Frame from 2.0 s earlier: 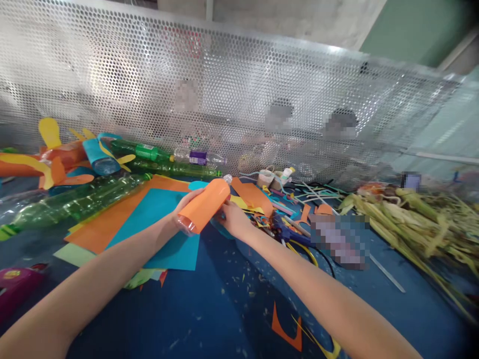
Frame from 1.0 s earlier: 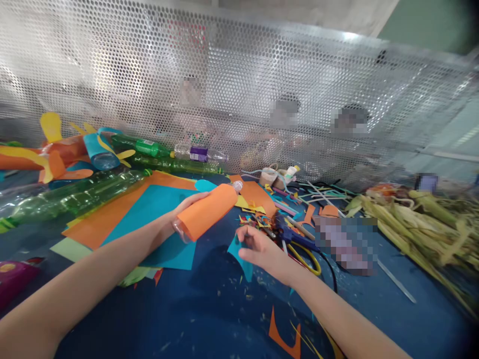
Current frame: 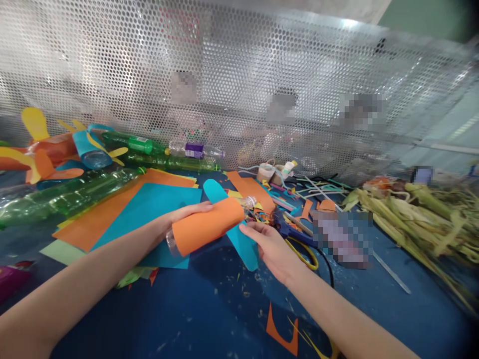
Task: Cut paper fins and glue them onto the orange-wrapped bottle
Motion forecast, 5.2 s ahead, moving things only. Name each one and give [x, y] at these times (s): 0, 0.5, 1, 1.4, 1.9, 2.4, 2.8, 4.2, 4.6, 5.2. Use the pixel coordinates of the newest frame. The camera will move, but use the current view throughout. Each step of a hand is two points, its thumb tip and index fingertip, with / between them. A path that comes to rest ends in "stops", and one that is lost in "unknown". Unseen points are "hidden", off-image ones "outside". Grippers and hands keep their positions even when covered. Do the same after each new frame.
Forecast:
orange-wrapped bottle: [208, 225] [208, 227] [209, 227] [208, 227] [209, 229] [211, 232] [213, 230] [212, 222] [221, 215] [226, 211]
rounded blue paper wing: [233, 225] [235, 226] [236, 227] [235, 228] [236, 229] [236, 226] [237, 222] [230, 202] [204, 193] [200, 199]
left hand: [212, 207]/[221, 214] [213, 209]/[217, 209] [215, 210]/[220, 208] [213, 210]/[218, 208] [212, 211]/[214, 205] [218, 216]/[226, 207] [219, 215]/[225, 210] [216, 207]/[221, 199] [222, 207]/[224, 198] unknown
right hand: [243, 225]/[244, 233] [242, 225]/[245, 232] [242, 225]/[245, 232] [241, 224]/[245, 233] [243, 224]/[244, 232] [243, 224]/[245, 231] [244, 222]/[245, 228] [270, 205]/[249, 217] [229, 241]/[229, 221] [242, 229]/[242, 214]

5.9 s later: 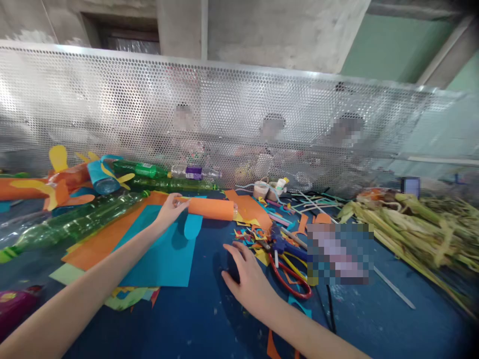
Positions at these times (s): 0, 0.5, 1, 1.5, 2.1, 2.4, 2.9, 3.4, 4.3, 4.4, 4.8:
yellow paper rectangle: [241, 218] [241, 218] [241, 218] [243, 219] [252, 210] [243, 211] [218, 267] [226, 263] [225, 275] [222, 276] [225, 288]
left hand: [190, 202]/[183, 198] [181, 203]/[185, 196] [180, 198]/[183, 191] [244, 232]/[243, 229] [240, 216]/[243, 213] [233, 222]/[236, 214] [212, 236]/[217, 222] [217, 243]/[215, 233] [216, 245]/[218, 236] [215, 245]/[218, 237] [215, 254]/[223, 252]
right hand: [229, 271]/[224, 246] [229, 271]/[223, 250] [229, 271]/[223, 254] [229, 272]/[224, 256] [229, 274]/[223, 257] [235, 260]/[237, 253] [233, 265]/[225, 259] [230, 259]/[229, 255] [233, 256]/[234, 251] [232, 260]/[230, 257] [236, 273]/[231, 266]

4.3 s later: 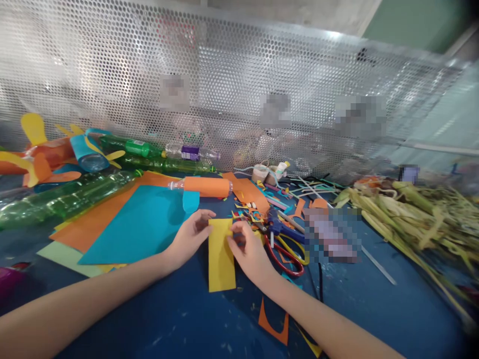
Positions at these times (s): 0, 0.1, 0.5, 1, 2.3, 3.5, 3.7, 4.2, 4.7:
yellow paper rectangle: [222, 255] [219, 256] [221, 267] [220, 267] [223, 258] [225, 234] [225, 234] [222, 231] [222, 226]
left hand: [213, 226]/[216, 217] [213, 226]/[215, 218] [212, 235]/[220, 233] [212, 234]/[220, 232] [215, 227]/[221, 223] [214, 222]/[215, 220] stops
right hand: [231, 237]/[231, 233] [230, 241]/[228, 238] [233, 253]/[228, 246] [245, 242]/[250, 229] [238, 242]/[234, 239] [236, 236]/[231, 224] [233, 236]/[230, 221] [237, 240]/[232, 227] [244, 231]/[235, 225]

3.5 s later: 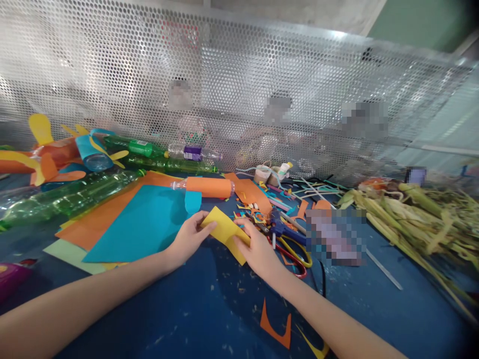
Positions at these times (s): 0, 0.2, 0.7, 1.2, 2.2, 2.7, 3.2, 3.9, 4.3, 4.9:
left hand: [216, 223]/[216, 221] [212, 218]/[214, 215] [214, 220]/[214, 216] [215, 222]/[216, 217] [212, 218]/[212, 212] [218, 224]/[222, 219] [219, 225]/[227, 219] [217, 223]/[221, 215] [215, 219]/[217, 214] [212, 216]/[216, 214]
right hand: [238, 237]/[233, 224] [235, 237]/[232, 222] [238, 241]/[234, 228] [245, 231]/[237, 226] [227, 251]/[222, 245] [229, 238]/[228, 238] [232, 234]/[233, 238] [231, 237]/[233, 245] [230, 243]/[221, 232] [232, 242]/[222, 238]

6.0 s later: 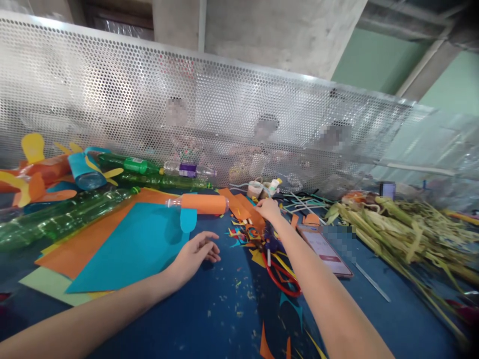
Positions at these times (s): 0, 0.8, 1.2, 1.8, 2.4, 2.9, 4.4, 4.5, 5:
blue paper rectangle: hidden [230, 233] [216, 272] [219, 275] [221, 284] [220, 289] [220, 294] [220, 293] [220, 272]
left hand: [216, 241]/[218, 239] [208, 234]/[218, 235] [215, 245]/[220, 238] [217, 251]/[220, 241] [220, 263]/[228, 250] [226, 289]/[232, 277] [219, 272]/[228, 258] [217, 268]/[228, 258] [207, 247]/[215, 239]

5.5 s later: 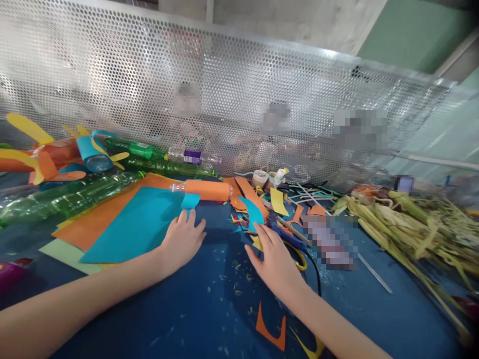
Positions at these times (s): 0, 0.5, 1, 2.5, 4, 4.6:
blue paper rectangle: [252, 212] [271, 201] [271, 204] [266, 205] stops
large blue paper sheet: [142, 227] [140, 231] [137, 233] [191, 250] [132, 208] [133, 208]
left hand: [205, 231]/[204, 221] [194, 231]/[193, 226] [181, 237]/[191, 226] [214, 292]/[223, 274] [164, 213]/[179, 206] [172, 221]/[167, 216]
right hand: [248, 244]/[251, 223] [269, 221]/[271, 211] [268, 212]/[263, 208] [217, 222]/[216, 216] [227, 284]/[213, 266] [226, 283]/[214, 266]

